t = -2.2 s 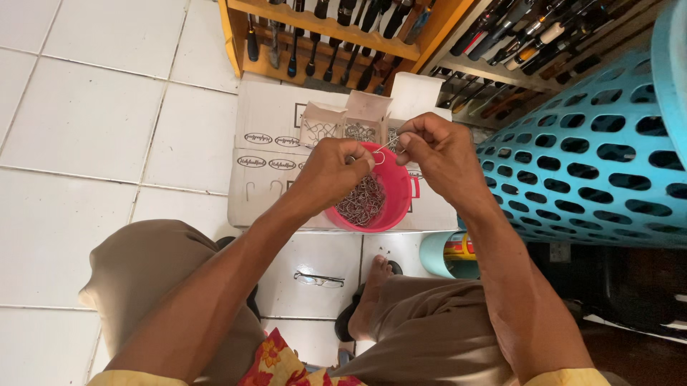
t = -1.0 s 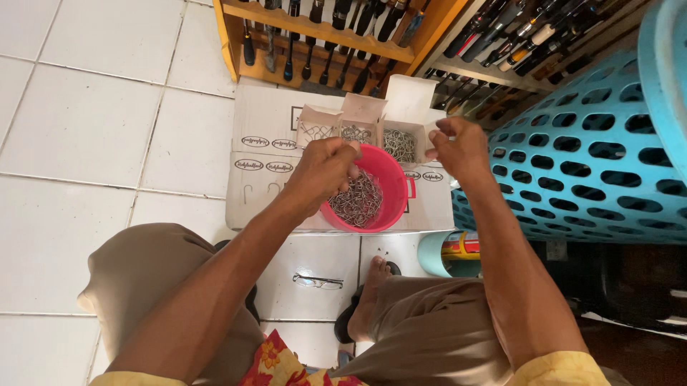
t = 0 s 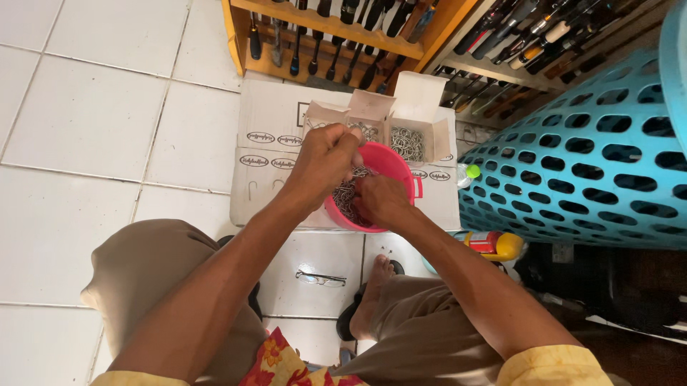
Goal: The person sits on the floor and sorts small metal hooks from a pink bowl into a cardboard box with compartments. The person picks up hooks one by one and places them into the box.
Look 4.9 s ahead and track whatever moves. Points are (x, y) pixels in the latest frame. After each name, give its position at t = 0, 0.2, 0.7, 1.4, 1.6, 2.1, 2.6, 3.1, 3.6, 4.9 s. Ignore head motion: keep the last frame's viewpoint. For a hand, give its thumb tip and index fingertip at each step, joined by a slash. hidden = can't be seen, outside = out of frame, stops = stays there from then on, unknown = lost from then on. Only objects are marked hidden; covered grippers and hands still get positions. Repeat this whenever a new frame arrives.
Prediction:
metal fishing hook: hidden hidden hidden hidden hidden hidden (363, 162) (352, 168) (355, 175) hidden
metal fishing hook: hidden hidden (366, 171) (381, 177) (383, 173) (381, 162) (381, 159) (368, 172) (360, 175) (408, 116)
left hand: (357, 135)/(366, 147) (355, 137)/(365, 150) (359, 146)/(369, 153) (367, 166)/(372, 172) (372, 176)/(376, 177) (372, 170)/(378, 170) (367, 169)/(376, 170) (353, 129)/(367, 160) (363, 131)/(378, 170) (325, 173)/(314, 182)
right hand: (352, 203)/(363, 201) (352, 205)/(361, 203) (380, 182)/(367, 183) (394, 164)/(383, 167) (395, 163)/(382, 161) (391, 161)/(380, 159) (394, 163)/(383, 159) (383, 171)/(369, 162) (373, 172)/(360, 171) (412, 117)/(404, 110)

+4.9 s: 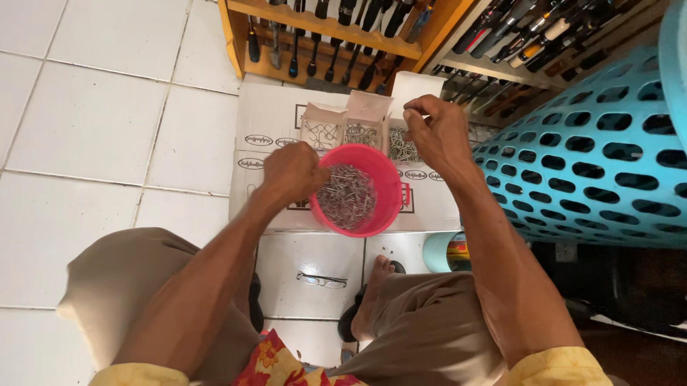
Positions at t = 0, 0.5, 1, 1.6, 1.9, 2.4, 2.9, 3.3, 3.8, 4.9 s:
pink plastic bowl: (355, 190) (314, 129) (297, 114) (347, 180) (352, 184) (356, 183) stops
metal fishing hook: hidden hidden hidden hidden hidden hidden hidden (352, 176) (352, 173) (389, 122)
left hand: (323, 175)/(312, 183) (256, 125)/(249, 146) (222, 116)/(221, 137) (302, 166)/(296, 177) (310, 169)/(306, 182) (314, 171)/(311, 185) (331, 159)/(319, 174) (332, 144)/(340, 161) (343, 145)/(358, 157) (325, 178)/(316, 177)
right hand: (409, 117)/(401, 110) (421, 161)/(409, 159) (375, 208)/(366, 183) (409, 200)/(412, 202) (412, 182)/(416, 190) (363, 181)/(360, 184) (354, 183)/(353, 184) (366, 180)/(361, 185) (367, 175)/(354, 171) (392, 126)/(388, 121)

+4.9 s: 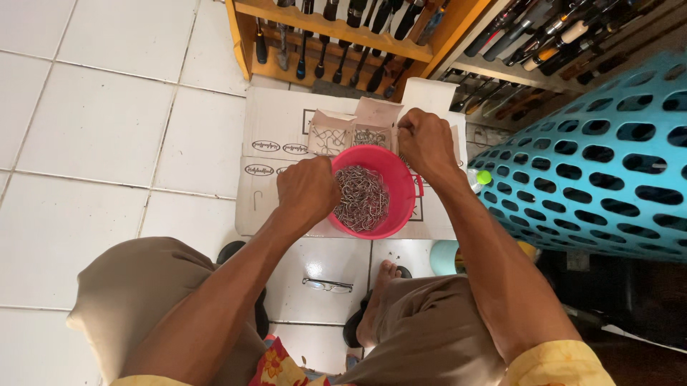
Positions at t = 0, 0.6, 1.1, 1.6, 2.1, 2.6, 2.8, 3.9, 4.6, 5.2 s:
metal fishing hook: hidden hidden hidden hidden hidden hidden hidden (352, 173) (349, 153) (344, 146)
metal fishing hook: hidden hidden hidden hidden hidden (373, 185) (368, 182) (368, 181) (427, 129) hidden
left hand: (334, 186)/(325, 184) (334, 187)/(328, 191) (337, 189)/(330, 190) (337, 186)/(329, 190) (338, 175)/(325, 184) (347, 165)/(332, 178) (346, 169)/(341, 178) (343, 137)/(361, 159) (346, 155)/(352, 146) (341, 149)/(351, 137)
right hand: (403, 132)/(399, 127) (405, 126)/(398, 121) (370, 208)/(365, 209) (376, 199)/(372, 199) (378, 196)/(375, 196) (386, 187)/(379, 190) (381, 188)/(375, 189) (371, 171)/(370, 169) (437, 123)/(436, 123) (428, 138)/(424, 133)

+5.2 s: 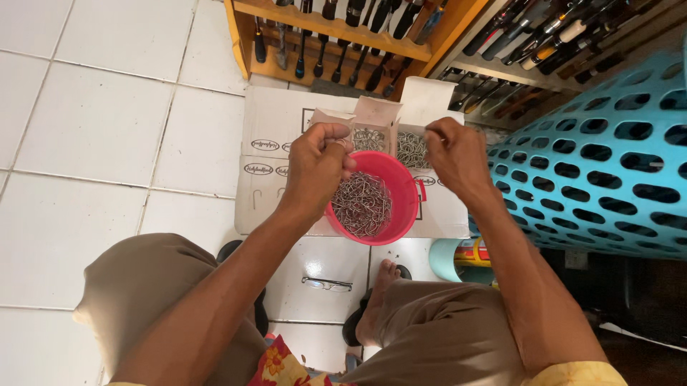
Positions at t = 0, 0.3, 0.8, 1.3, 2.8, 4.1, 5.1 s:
metal fishing hook: (342, 145) (339, 143) (342, 144) (345, 146) (355, 183) (330, 147) (344, 153)
metal fishing hook: hidden hidden hidden hidden (364, 184) (388, 127) hidden
left hand: (340, 148)/(349, 136) (338, 146)/(350, 135) (341, 149)/(356, 142) (343, 149)/(357, 143) (355, 153)/(377, 170) (329, 148)/(336, 143) (346, 155)/(357, 148)
right hand: (426, 137)/(422, 131) (367, 189)/(352, 187) (372, 198)/(363, 190) (365, 203)/(359, 197) (373, 179)/(361, 176) (397, 128)/(390, 117) (370, 201)/(376, 201)

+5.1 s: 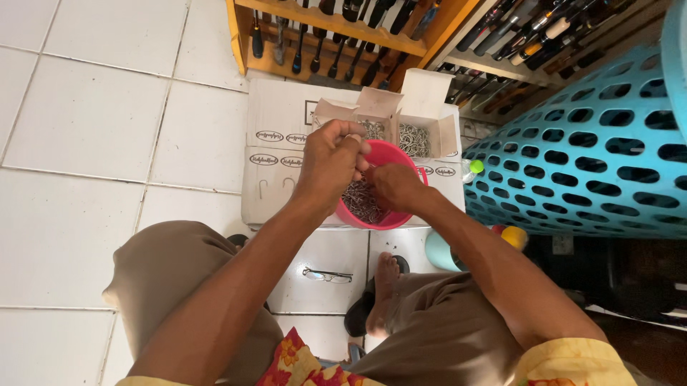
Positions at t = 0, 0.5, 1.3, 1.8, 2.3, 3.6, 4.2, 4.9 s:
metal fishing hook: (353, 139) (362, 144) (368, 152) (366, 166) (365, 150) (360, 135) (364, 138) (366, 150)
metal fishing hook: hidden (380, 171) (389, 156) (375, 164) (428, 113) hidden hidden hidden
left hand: (355, 141)/(365, 134) (366, 143)/(374, 144) (373, 152)/(381, 155) (367, 134)/(387, 156) (368, 148)/(375, 151) (363, 135)/(374, 136) (367, 139)/(378, 139) (369, 151)/(378, 153)
right hand: (372, 190)/(377, 190) (388, 179)/(380, 178) (406, 155)/(396, 149) (383, 159)/(372, 156) (443, 117)/(437, 111) (371, 189)/(364, 187) (362, 200)/(366, 190) (395, 174)/(396, 167)

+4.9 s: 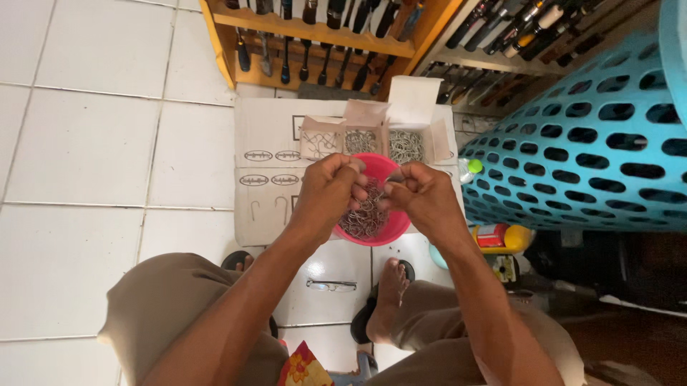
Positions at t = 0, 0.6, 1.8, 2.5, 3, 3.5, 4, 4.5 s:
metal fishing hook: (353, 167) (356, 192) (341, 178) (320, 158) (322, 158) (327, 160) (334, 176) (343, 182)
metal fishing hook: (380, 190) (363, 199) (374, 162) (373, 133) hidden hidden hidden hidden
left hand: (356, 168)/(366, 169) (346, 163)/(368, 181) (339, 160)/(352, 167) (320, 159)/(331, 155) (323, 158)/(334, 152) (328, 160)/(339, 155) (331, 155)/(346, 162) (333, 153)/(358, 167)
right hand: (385, 188)/(386, 179) (370, 191)/(367, 191) (385, 162)/(381, 160) (378, 135)/(376, 129) (362, 159)/(353, 154) (353, 208)/(357, 203) (366, 183)/(361, 177) (355, 178)/(350, 177)

